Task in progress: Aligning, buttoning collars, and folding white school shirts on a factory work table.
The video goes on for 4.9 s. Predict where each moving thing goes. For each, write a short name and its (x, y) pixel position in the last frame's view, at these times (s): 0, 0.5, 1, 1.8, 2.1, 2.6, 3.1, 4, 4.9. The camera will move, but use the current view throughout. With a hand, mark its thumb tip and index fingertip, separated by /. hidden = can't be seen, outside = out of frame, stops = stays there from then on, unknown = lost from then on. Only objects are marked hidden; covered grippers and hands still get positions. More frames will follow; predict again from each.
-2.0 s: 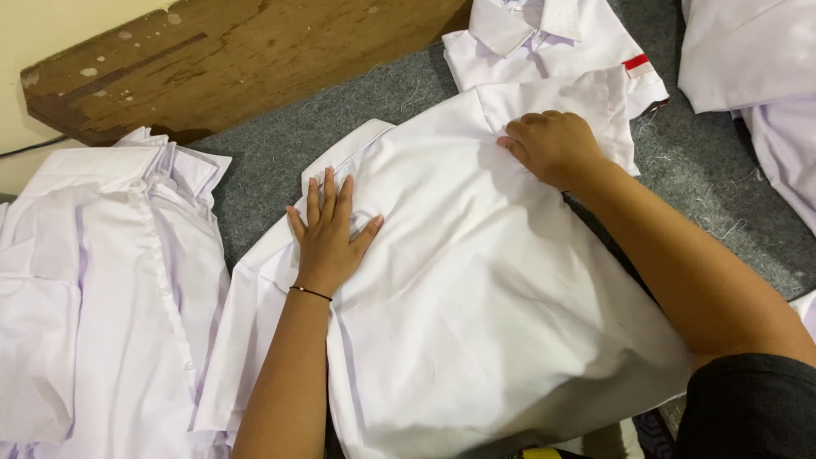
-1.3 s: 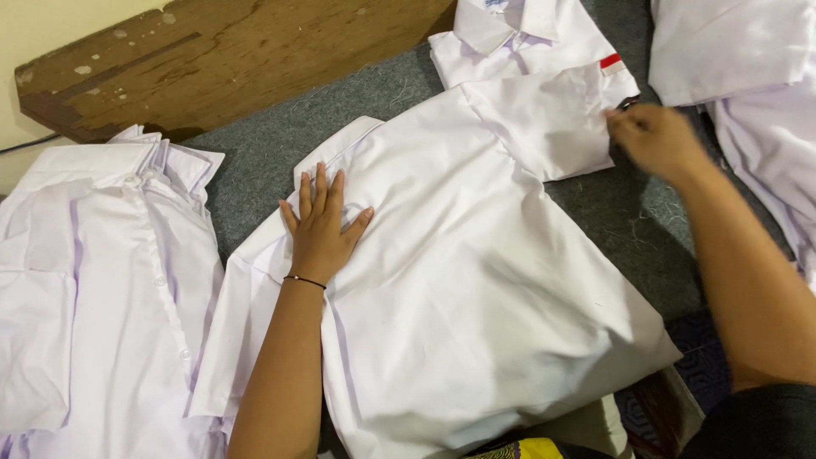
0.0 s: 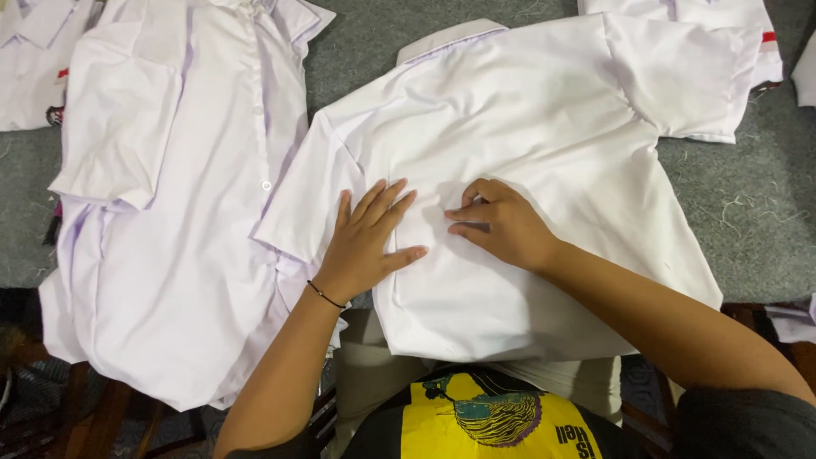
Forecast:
white short-sleeved school shirt: (516, 191) (512, 192) (520, 195) (523, 195) (519, 202) (537, 201) (541, 190) (521, 204) (519, 190)
left hand: (427, 250)/(414, 195) (426, 250)/(414, 197) (424, 251)/(417, 197) (430, 251)/(419, 201) (431, 250)/(426, 202) (480, 272)/(504, 239) (625, 335)/(654, 277) (504, 247)/(499, 200) (488, 258)/(496, 220)
right hand: (454, 229)/(451, 215) (499, 198)/(500, 195) (724, 176)/(763, 154) (497, 252)/(499, 251) (697, 195)/(690, 198) (668, 270)/(671, 258) (687, 257)/(692, 253) (524, 178)/(526, 173) (487, 132)/(487, 130)

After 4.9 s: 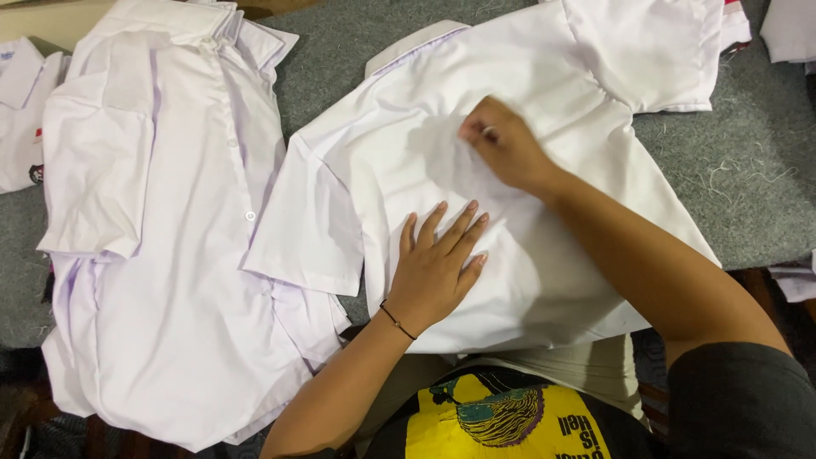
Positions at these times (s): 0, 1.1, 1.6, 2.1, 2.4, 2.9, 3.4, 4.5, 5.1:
white short-sleeved school shirt: (504, 185) (501, 182) (505, 183) (504, 180) (505, 179) (495, 177) (499, 174) (487, 164) (486, 164)
left hand: (482, 257)/(485, 218) (480, 255)/(486, 216) (479, 255)/(484, 215) (482, 253)/(484, 214) (482, 255)/(484, 216) (361, 130)/(359, 101) (329, 97)/(330, 113) (319, 103)/(322, 114) (323, 103)/(323, 111)
right hand: (465, 131)/(465, 129) (478, 150)/(475, 141) (436, 169)/(437, 166) (603, 84)/(614, 85) (718, 91)/(710, 99) (514, 97)/(508, 92) (365, 117)/(359, 104) (332, 42)/(332, 48) (324, 63)/(337, 55)

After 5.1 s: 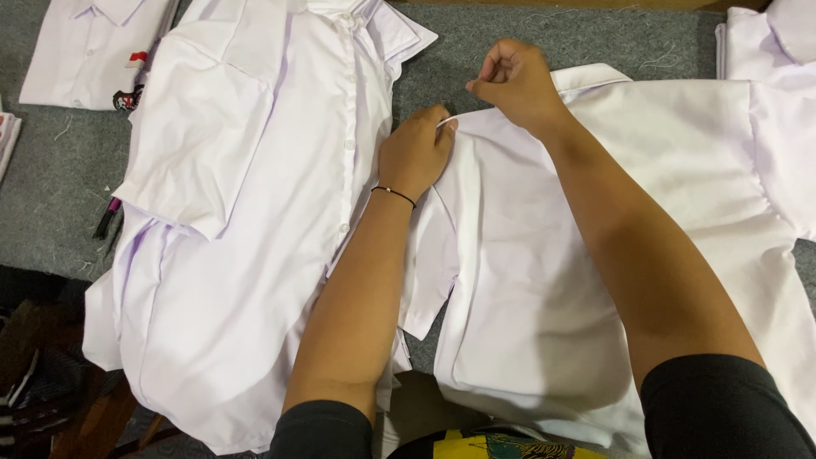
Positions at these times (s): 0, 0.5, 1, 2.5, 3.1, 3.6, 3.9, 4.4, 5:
white short-sleeved school shirt: (615, 246) (615, 244) (614, 244) (615, 258) (605, 265) (602, 264) (605, 263) (595, 258) (600, 258)
left hand: (450, 123)/(444, 130) (449, 124)/(446, 128) (446, 132)/(441, 128) (396, 157)/(397, 168) (346, 98)/(381, 110) (347, 100)/(385, 108) (401, 142)/(400, 126) (384, 165)/(399, 141) (366, 158)/(376, 136)
right hand: (466, 81)/(487, 79) (468, 66)/(478, 46) (472, 83)/(473, 84) (423, 154)/(422, 156) (376, 214)/(355, 198) (368, 195)/(362, 196) (473, 68)/(487, 18) (533, 163)/(526, 151) (441, 252)/(433, 241)

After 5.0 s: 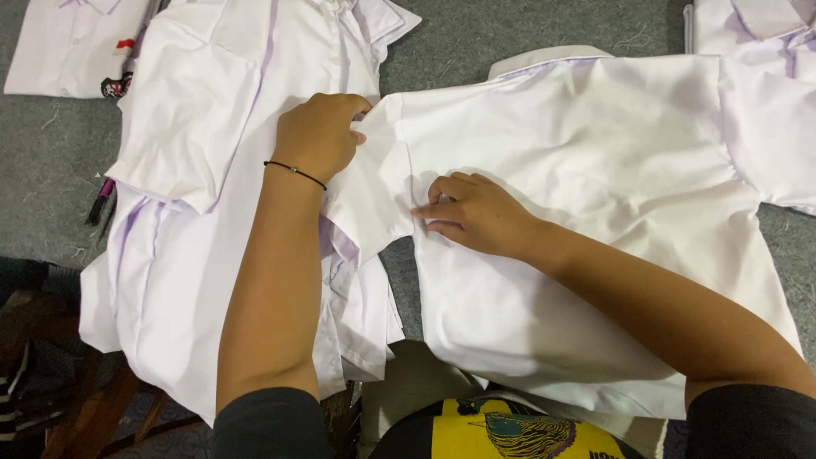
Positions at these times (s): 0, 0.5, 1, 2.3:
right hand: (430, 224)/(422, 214) (429, 193)/(426, 191) (418, 205)/(419, 201) (414, 243)/(404, 231)

